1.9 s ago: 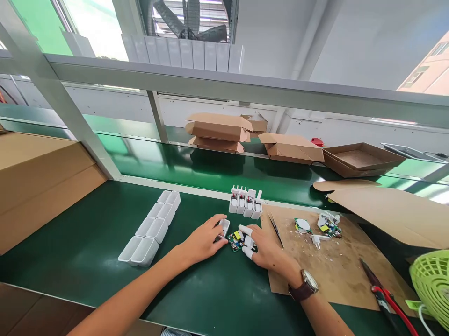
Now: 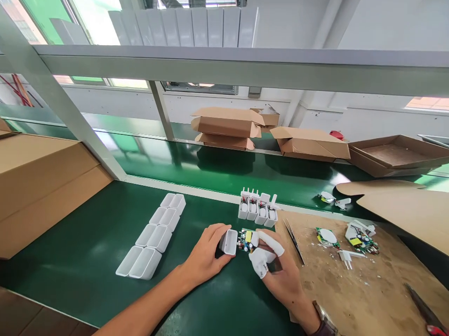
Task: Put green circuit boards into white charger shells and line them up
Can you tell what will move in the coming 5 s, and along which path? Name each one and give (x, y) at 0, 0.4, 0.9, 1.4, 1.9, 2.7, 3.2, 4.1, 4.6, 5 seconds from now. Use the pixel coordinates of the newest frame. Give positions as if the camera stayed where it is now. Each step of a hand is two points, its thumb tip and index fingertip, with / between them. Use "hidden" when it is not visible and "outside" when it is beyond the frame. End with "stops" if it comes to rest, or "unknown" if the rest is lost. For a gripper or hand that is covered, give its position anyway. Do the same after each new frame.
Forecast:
green circuit board with plug cap: (246, 240) (241, 245) (240, 245) (239, 244) (240, 245) (237, 243) stops
left hand: (229, 249)/(232, 227) (230, 247)/(236, 229) (227, 247)/(237, 230) (228, 247)/(236, 228) (233, 252)/(241, 231) (236, 253)/(223, 213) (233, 252)/(231, 225) (231, 253)/(230, 224) (231, 250)/(229, 225) (236, 257)/(228, 222)
right hand: (256, 253)/(257, 231) (254, 261)/(249, 239) (252, 261)/(249, 236) (251, 259)/(250, 234) (247, 259)/(245, 237) (248, 255)/(237, 244) (248, 255)/(236, 244) (249, 257)/(236, 243) (249, 259)/(236, 245) (243, 255)/(235, 245)

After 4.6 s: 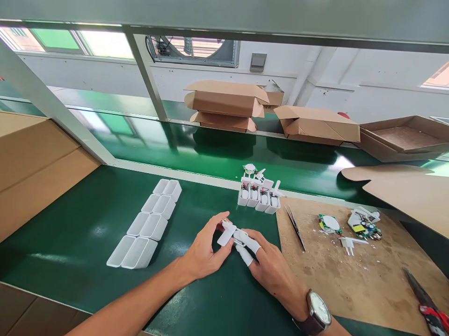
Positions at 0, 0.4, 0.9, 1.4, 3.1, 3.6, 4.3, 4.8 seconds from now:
white charger shell: (232, 235) (234, 232) (237, 240) (238, 240) (235, 193) stops
green circuit board with plug cap: (234, 235) (235, 232) hidden hidden (235, 188) stops
green circuit board with plug cap: (250, 169) (250, 169) (250, 169) (250, 169) (212, 163) (218, 198) (230, 270) (231, 272)
bunch of empty white charger shells: (140, 239) (140, 239) (140, 239) (140, 239) (140, 239) (140, 239) (142, 241) (149, 229)
left hand: (230, 238)/(229, 214) (235, 245)/(228, 210) (237, 250)/(230, 217) (238, 251)/(232, 219) (212, 150)/(211, 157) (236, 226)/(236, 214) (146, 273)/(133, 229) (149, 236)/(145, 230)
right hand: (249, 247)/(235, 234) (243, 244)/(234, 233) (243, 237)/(232, 235) (242, 236)/(232, 232) (263, 243)/(250, 229) unknown

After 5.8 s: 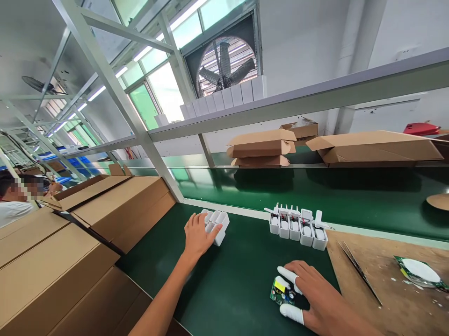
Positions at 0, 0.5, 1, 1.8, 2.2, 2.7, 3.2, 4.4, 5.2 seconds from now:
green circuit board with plug cap: (282, 291) (282, 291) (283, 291) (282, 292) (283, 291) (282, 290) (282, 293) (281, 254) (282, 256)
bunch of empty white charger shells: (206, 222) (200, 219) stops
white charger shell: hidden hidden hidden hidden hidden (226, 215) (269, 249) (269, 253) (271, 256)
left hand: (216, 223)/(209, 214) (217, 220)/(213, 217) (219, 218)/(215, 216) (207, 215)/(202, 210) (221, 226)/(224, 219) (228, 221)/(232, 222) (259, 240)/(269, 244) (270, 260)/(272, 237) (272, 262)/(278, 241)
right hand: (286, 300)/(279, 280) (287, 300)/(277, 277) (288, 300)/(279, 280) (284, 302)/(275, 276) (285, 300)/(278, 281) (298, 312)/(279, 283) (297, 306)/(278, 284) (301, 273)/(287, 246) (304, 277)/(286, 248)

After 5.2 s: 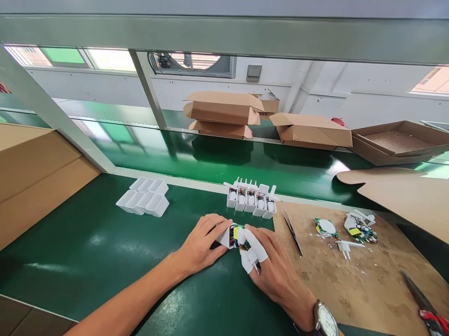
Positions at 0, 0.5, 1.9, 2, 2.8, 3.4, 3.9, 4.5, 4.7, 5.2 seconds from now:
green circuit board with plug cap: (237, 235) (238, 235) (232, 238) (229, 237) (227, 239) (228, 238) (230, 237) (232, 237) (217, 208) (213, 190)
white charger shell: (225, 235) (226, 236) (228, 237) (225, 236) (223, 238) (226, 237) (236, 243) (229, 240) (216, 211) (213, 194)
left hand: (225, 239)/(235, 221) (227, 241)/(235, 221) (226, 240)/(235, 223) (226, 238)/(229, 212) (226, 242)/(225, 211) (227, 241)/(227, 211) (235, 257)/(232, 227) (230, 248)/(231, 218) (216, 218)/(209, 195) (215, 199)/(211, 181)
right hand: (254, 251)/(243, 228) (253, 251)/(243, 228) (244, 246)/(233, 234) (241, 247)/(228, 235) (238, 248)/(229, 237) (237, 249)/(225, 237) (244, 239)/(233, 233) (236, 247)/(234, 240) (237, 249)/(234, 236) (272, 223)/(274, 214)

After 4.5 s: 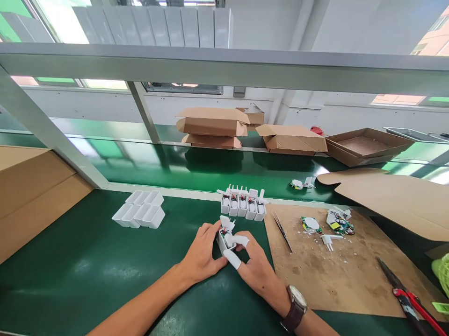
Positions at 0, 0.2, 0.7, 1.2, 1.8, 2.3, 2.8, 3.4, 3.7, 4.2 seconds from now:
white charger shell: (225, 205) (225, 205) (225, 205) (225, 205) (222, 177) (155, 172) stops
green circuit board with plug cap: (226, 201) (226, 201) (226, 201) (226, 201) (221, 172) (214, 170) hidden hidden hidden hidden
row of assembled white chargers: (247, 208) (247, 208) (247, 208) (247, 208) (237, 177) (220, 177) stops
green circuit board with plug cap: (227, 240) (212, 215) (208, 198) (193, 197) (193, 197) (209, 200) (227, 204) (238, 209) stops
white charger shell: (225, 243) (211, 217) (208, 202) (192, 201) (192, 201) (192, 201) (227, 206) (238, 213) stops
green circuit board with plug cap: (297, 185) (297, 185) (297, 185) (297, 185) (297, 185) (264, 173) (257, 277) (260, 286) (245, 276) hidden
white charger shell: hidden hidden hidden hidden hidden hidden hidden (155, 214) (184, 221) (218, 232)
left hand: (226, 252)/(225, 222) (212, 225)/(204, 203) (210, 207)/(205, 190) (221, 221)/(214, 198) (229, 179)/(215, 166) (205, 178)/(190, 158) (231, 215)/(225, 185) (170, 219)/(168, 208) (185, 230)/(187, 230) (224, 250)/(224, 214)
right hand: (231, 248)/(229, 242) (233, 250)/(229, 238) (263, 223)/(264, 215) (257, 217)/(256, 202) (245, 181)/(248, 174) (270, 185)/(264, 181) (244, 254)/(237, 249) (243, 251)/(240, 237) (246, 253)/(238, 242) unknown

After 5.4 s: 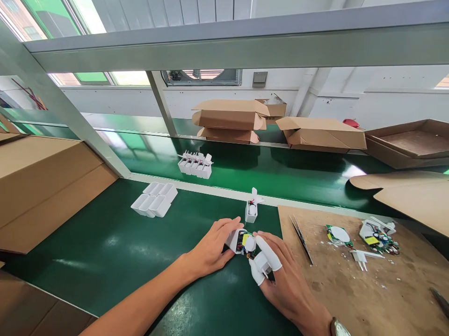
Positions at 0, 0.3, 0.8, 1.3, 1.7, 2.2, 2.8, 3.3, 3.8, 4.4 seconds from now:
green circuit board with plug cap: (246, 243) (247, 242) (246, 247) (233, 239) (235, 239) (236, 238) (236, 238) (233, 227) (229, 218) (246, 204)
white charger shell: (234, 240) (235, 240) (237, 246) (231, 239) (233, 239) (234, 237) (234, 236) (241, 244) (226, 222) (245, 207)
left hand: (232, 246)/(241, 223) (233, 247)/(242, 224) (238, 255)/(246, 223) (233, 236)/(235, 211) (235, 245)/(224, 204) (233, 240)/(230, 211) (233, 239)/(231, 211) (240, 253)/(229, 222) (229, 230)/(221, 201) (250, 220)/(242, 188)
right hand: (262, 258)/(254, 234) (262, 256)/(255, 232) (257, 259)/(250, 235) (248, 246)/(233, 235) (247, 247)/(234, 235) (248, 250)/(235, 235) (245, 249)/(235, 237) (247, 239)/(235, 236) (259, 233)/(258, 220) (260, 226)/(261, 208)

